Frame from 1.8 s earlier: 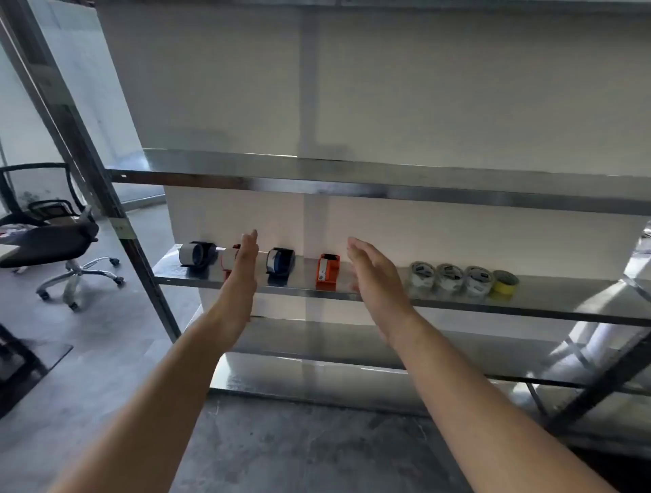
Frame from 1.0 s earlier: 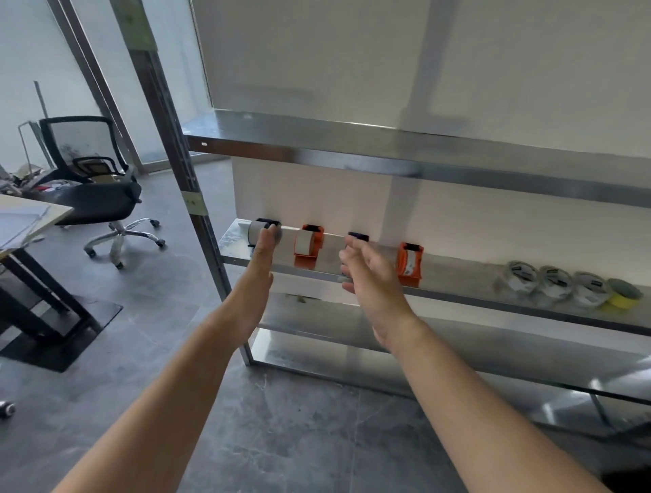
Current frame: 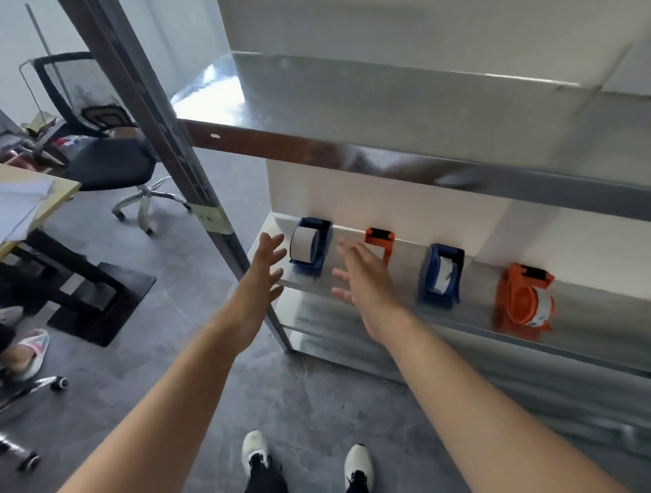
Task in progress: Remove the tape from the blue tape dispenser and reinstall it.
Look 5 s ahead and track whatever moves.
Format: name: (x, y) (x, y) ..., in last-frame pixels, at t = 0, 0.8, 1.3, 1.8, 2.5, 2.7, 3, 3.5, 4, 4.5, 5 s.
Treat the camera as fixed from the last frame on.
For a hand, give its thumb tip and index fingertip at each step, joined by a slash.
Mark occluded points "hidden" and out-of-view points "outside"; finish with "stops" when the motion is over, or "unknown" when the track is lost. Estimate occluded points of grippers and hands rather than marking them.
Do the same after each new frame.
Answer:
thin white tape roll: (303, 244) (303, 244) (306, 245) (307, 250) (308, 257) (309, 257) (308, 260) (310, 259) (306, 254) (305, 245) (308, 222)
left hand: (265, 232)/(282, 231) (287, 212)/(304, 217) (316, 224)/(314, 226) (304, 235)/(303, 229) (292, 248)/(296, 243) (292, 248)/(296, 245) (291, 248)/(295, 245) (292, 247)/(295, 246) (288, 240)/(293, 242) (278, 234)/(290, 235) (278, 213)/(290, 212)
right hand: (345, 240)/(338, 233) (326, 238)/(328, 239) (330, 253)/(323, 251) (326, 254)/(323, 248) (316, 251)/(324, 247) (318, 252)/(326, 246) (332, 251)/(336, 243) (332, 237)/(339, 233) (312, 254)/(317, 249) (306, 246)/(321, 233) (308, 226)/(315, 219)

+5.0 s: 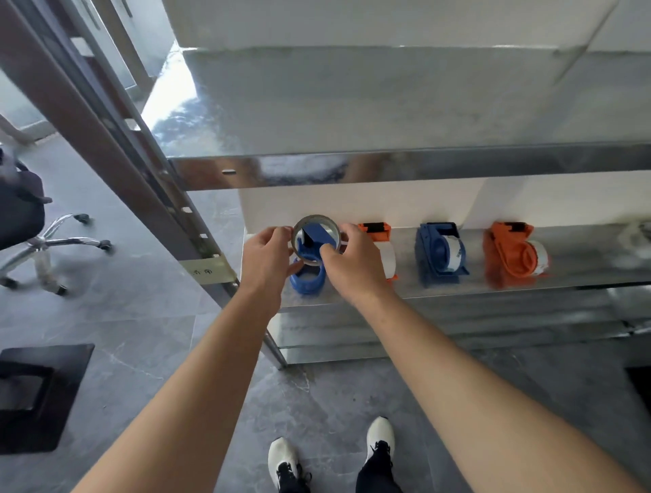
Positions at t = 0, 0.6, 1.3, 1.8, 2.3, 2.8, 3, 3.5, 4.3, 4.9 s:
thin white tape roll: (316, 239) (322, 229) (501, 246) (647, 260) outside outside outside (648, 237) (639, 234) (642, 244)
left hand: (285, 239)/(298, 235) (289, 221)/(304, 221) (463, 237)/(474, 231) (598, 246)/(620, 245) outside outside outside (631, 222)/(623, 225) (621, 225)/(621, 229) outside
right hand: (327, 245)/(328, 234) (338, 237)/(338, 226) (523, 249)/(528, 235) outside outside outside outside outside outside/(642, 235) outside

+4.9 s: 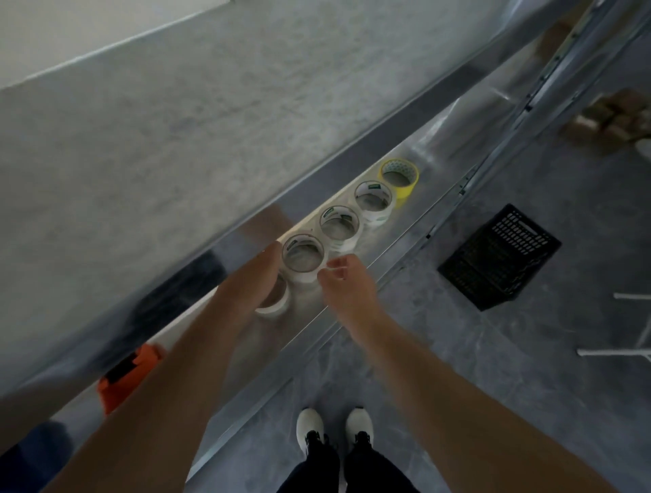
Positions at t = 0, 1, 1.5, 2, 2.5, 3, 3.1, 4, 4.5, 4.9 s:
clear tape roll with printed core: (303, 256) (296, 249) (296, 226) (272, 235) (218, 318) (140, 489) outside outside outside outside
left hand: (271, 246)/(274, 250) (284, 238)/(272, 240) (279, 227)/(286, 233) (264, 268)/(255, 238) (200, 394)/(167, 350) outside outside outside unknown
right hand: (318, 269)/(325, 263) (316, 255)/(327, 259) (328, 224)/(335, 209) (307, 234)/(313, 231) (263, 335)/(267, 298) outside outside outside unknown

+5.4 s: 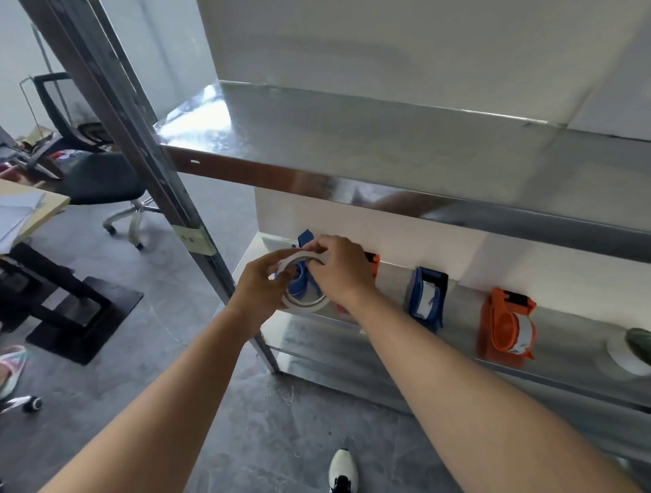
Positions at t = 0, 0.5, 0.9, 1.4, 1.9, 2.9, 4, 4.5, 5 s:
clear tape roll with printed core: (303, 281) (288, 258) (280, 254) (285, 258) (286, 268) stops
left hand: (291, 269)/(303, 252) (282, 245)/(272, 243) (268, 245)/(267, 236) (267, 251)/(279, 237) (270, 262)/(279, 250) (276, 265)/(279, 253) (272, 270)/(277, 262) (274, 257)/(273, 263) (293, 265)/(286, 256)
right hand: (309, 259)/(303, 249) (296, 240)/(300, 235) (293, 242)/(293, 231) (296, 246)/(301, 241) (303, 266)/(308, 252) (302, 276)/(307, 265) (306, 274)/(313, 257) (311, 278)/(308, 266) (306, 285)/(312, 269)

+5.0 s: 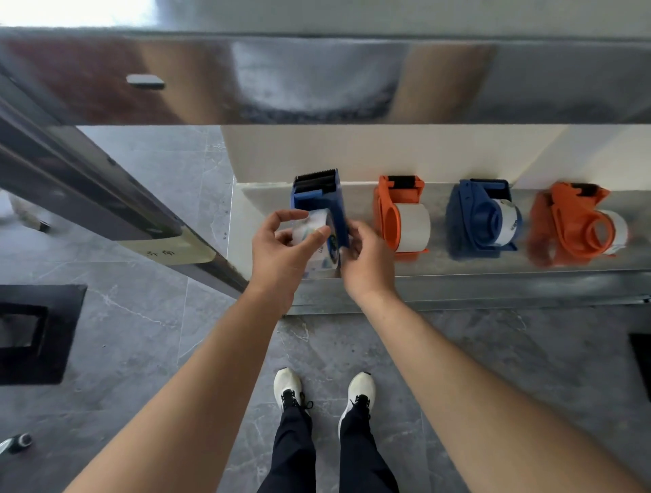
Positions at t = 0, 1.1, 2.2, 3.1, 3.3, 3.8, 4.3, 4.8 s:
blue tape dispenser: (320, 213) (329, 220) (328, 223) (320, 222) (321, 223) (318, 223) stops
clear tape roll with printed core: (316, 238) (330, 244) (323, 250) (318, 252) (319, 253) (319, 254) (316, 258) (315, 258)
left hand: (330, 229)/(309, 217) (331, 243)/(313, 226) (322, 246)/(301, 236) (317, 254)/(315, 226) (320, 231)/(316, 229) (319, 244)/(317, 226) (321, 240)/(316, 233) (315, 228)/(310, 229)
right hand: (344, 246)/(343, 221) (344, 205)/(342, 206) (346, 205)/(344, 208) (335, 185)/(336, 192) (321, 192)/(330, 198) (324, 176)/(332, 181) (324, 170)/(331, 176) (321, 164)/(328, 172)

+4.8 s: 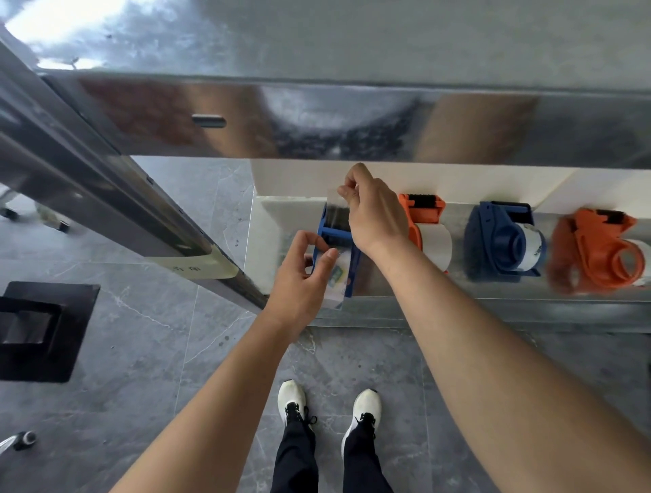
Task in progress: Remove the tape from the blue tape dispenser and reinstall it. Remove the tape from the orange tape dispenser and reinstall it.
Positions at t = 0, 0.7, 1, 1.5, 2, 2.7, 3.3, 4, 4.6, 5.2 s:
blue tape dispenser: (337, 246) (332, 251) (335, 252) (331, 255) (328, 252) (322, 231) (325, 228) (334, 237) stops
clear tape roll with printed core: (334, 276) (333, 285) (330, 287) (322, 292) (320, 288) (316, 251) (324, 246) stops
left hand: (336, 246)/(330, 247) (344, 247)/(331, 268) (341, 268)/(339, 270) (326, 296)/(323, 274) (322, 296)/(322, 276) (318, 227)/(310, 236) (327, 212)/(315, 225) (309, 191)/(318, 206) (356, 200)/(372, 200) (418, 228)/(419, 226)
right hand: (343, 183)/(351, 191) (338, 171)/(343, 182) (348, 169)/(352, 182) (332, 205)/(342, 212) (330, 238)/(325, 227) (348, 195)/(334, 211) (346, 196)/(341, 207) (372, 191)/(353, 214) (443, 197)/(407, 202) (532, 223)/(492, 230)

